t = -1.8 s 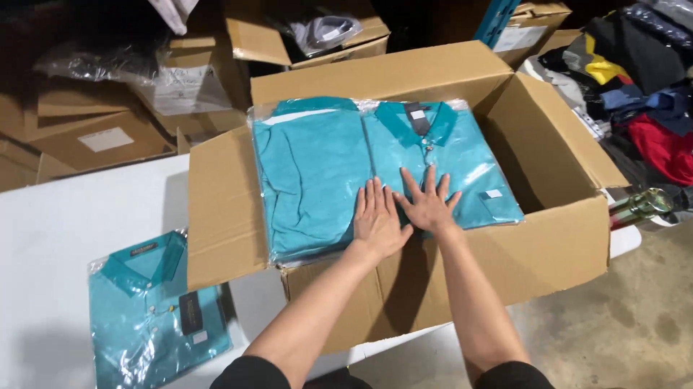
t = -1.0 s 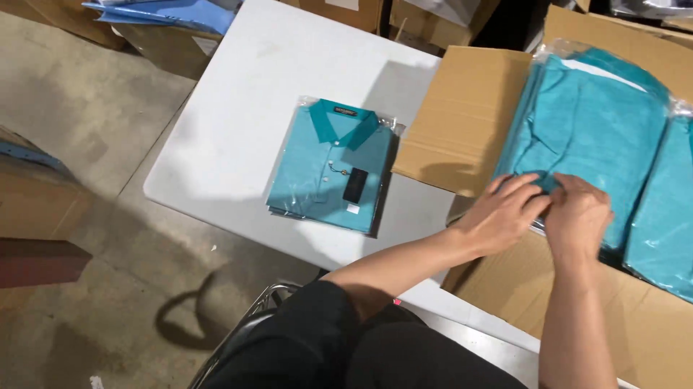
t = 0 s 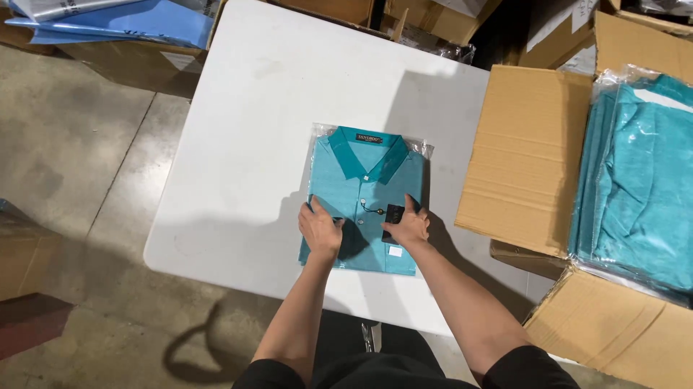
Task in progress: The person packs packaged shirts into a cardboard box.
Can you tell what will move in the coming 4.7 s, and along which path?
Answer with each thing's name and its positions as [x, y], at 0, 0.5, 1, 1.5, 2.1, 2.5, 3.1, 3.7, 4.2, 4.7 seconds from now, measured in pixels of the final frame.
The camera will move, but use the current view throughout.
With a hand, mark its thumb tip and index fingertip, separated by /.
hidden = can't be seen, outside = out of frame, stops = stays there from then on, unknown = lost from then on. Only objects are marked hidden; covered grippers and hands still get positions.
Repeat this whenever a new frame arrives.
bagged teal polo shirt with black tag on chest: [364, 200] [364, 211] [485, 188] outside outside outside outside stops
left hand: [341, 222]/[312, 198] [349, 217]/[345, 191] [493, 219]/[469, 149] outside outside outside [567, 275]/[588, 259] [365, 227]/[339, 209] [341, 222]/[307, 201] [315, 218]/[326, 197]
right hand: [381, 225]/[406, 195] [402, 208]/[403, 188] [554, 231]/[567, 199] outside outside outside [640, 214]/[676, 199] [394, 223]/[394, 200] [379, 233]/[405, 200] [393, 231]/[383, 207]

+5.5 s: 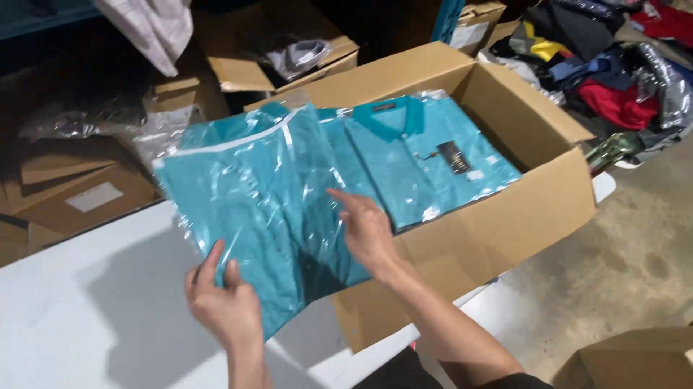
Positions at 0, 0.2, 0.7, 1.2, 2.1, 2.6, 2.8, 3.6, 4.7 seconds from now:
bagged teal shirt with white neck stripe: [265, 216] [378, 160] [435, 156] [437, 151] [436, 144] stops
left hand: [229, 265]/[216, 242] [339, 187]/[327, 167] [396, 183]/[379, 165] [408, 184]/[378, 161] [423, 182]/[396, 165] stops
right hand: [346, 214]/[330, 190] [439, 153]/[431, 127] [459, 162]/[465, 148] [465, 148]/[477, 141] [474, 147]/[484, 137] stops

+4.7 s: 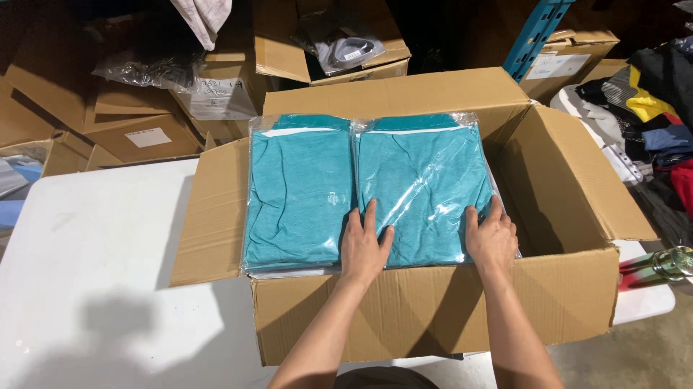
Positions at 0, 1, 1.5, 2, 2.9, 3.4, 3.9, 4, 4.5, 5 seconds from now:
bagged teal shirt with white neck stripe: [421, 191] [421, 191] [421, 191] [421, 191] [421, 191] [421, 192] [433, 191] [433, 192] [324, 205] [144, 224]
left hand: [391, 227]/[372, 201] [391, 227]/[372, 201] [391, 227]/[371, 201] [391, 227]/[372, 201] [391, 228]/[372, 202] [387, 221]/[350, 197] [383, 220]/[372, 190] [368, 230]/[370, 188] [269, 276]/[255, 222] [93, 291]/[76, 250]
right hand: [472, 208]/[495, 199] [473, 208]/[495, 200] [473, 207]/[495, 199] [473, 208]/[494, 200] [473, 209]/[494, 201] [465, 206]/[496, 205] [493, 224]/[492, 202] [494, 227]/[488, 209] [392, 225]/[389, 208] [211, 241]/[204, 224]

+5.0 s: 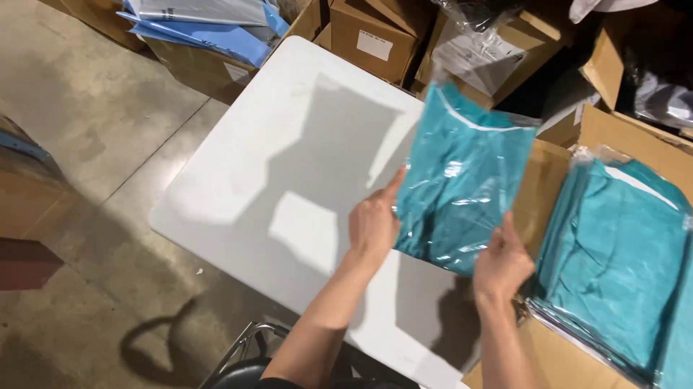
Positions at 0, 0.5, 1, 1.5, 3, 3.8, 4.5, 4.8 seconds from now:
bagged teal polo shirt with black tag on chest: [680, 335] [680, 335] [680, 335] [680, 335] outside [620, 240] [380, 145] [356, 158]
bagged teal shirt with white neck stripe: [463, 182] [359, 153] [346, 160] [330, 150] [330, 150] [330, 150] [330, 150] hidden
left hand: [388, 212]/[403, 168] [310, 154]/[318, 129] [335, 198]/[342, 185] [362, 197]/[376, 182] outside [539, 284]/[574, 246] [324, 163]/[335, 138] [309, 170]/[310, 148]
right hand: [501, 236]/[508, 217] [385, 185]/[391, 172] [365, 223]/[357, 204] [491, 220]/[497, 208] outside [686, 335]/[691, 309] [421, 195]/[416, 172] [389, 214]/[387, 201]

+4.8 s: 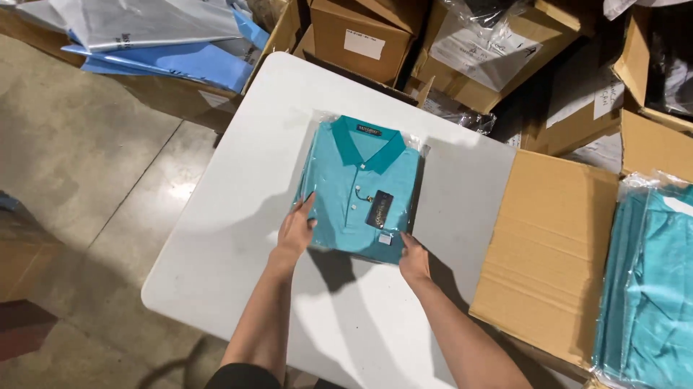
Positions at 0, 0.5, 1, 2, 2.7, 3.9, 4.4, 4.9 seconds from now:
bagged teal polo shirt with black tag on chest: [363, 190] [357, 187] [339, 183] [339, 183] [339, 183] [339, 183] [339, 183] hidden
bagged teal polo shirt with black tag on collar: outside outside outside outside outside [587, 284] [399, 196] [365, 192]
left hand: [315, 220]/[313, 194] [320, 244]/[325, 201] [338, 248]/[338, 210] outside outside [507, 319]/[518, 273] [344, 225]/[348, 186] [324, 212]/[316, 184]
right hand: [406, 249]/[401, 233] [377, 261]/[385, 234] [390, 256]/[395, 226] outside outside [650, 338]/[651, 310] [443, 239]/[439, 217] [389, 246]/[405, 222]

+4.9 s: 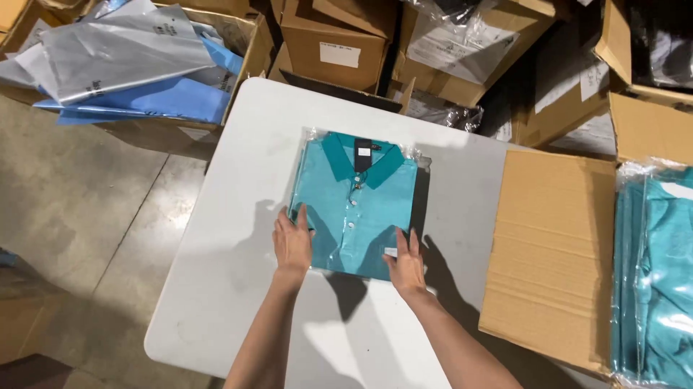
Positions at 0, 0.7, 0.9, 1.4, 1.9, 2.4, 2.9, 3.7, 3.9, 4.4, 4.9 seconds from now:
bagged teal polo shirt with black tag on collar: [353, 205] [338, 205] stops
bagged plain teal shirt: outside outside outside outside outside outside outside [675, 291] outside [642, 271] [455, 229]
left hand: [313, 232]/[302, 205] [369, 248]/[352, 232] [391, 254]/[379, 236] outside outside outside outside outside outside [605, 377]/[629, 318] [398, 313]/[390, 260]
right hand: [385, 257]/[398, 230] [404, 257]/[401, 234] [584, 311]/[585, 296] outside outside outside outside outside outside outside [520, 318]/[529, 282]

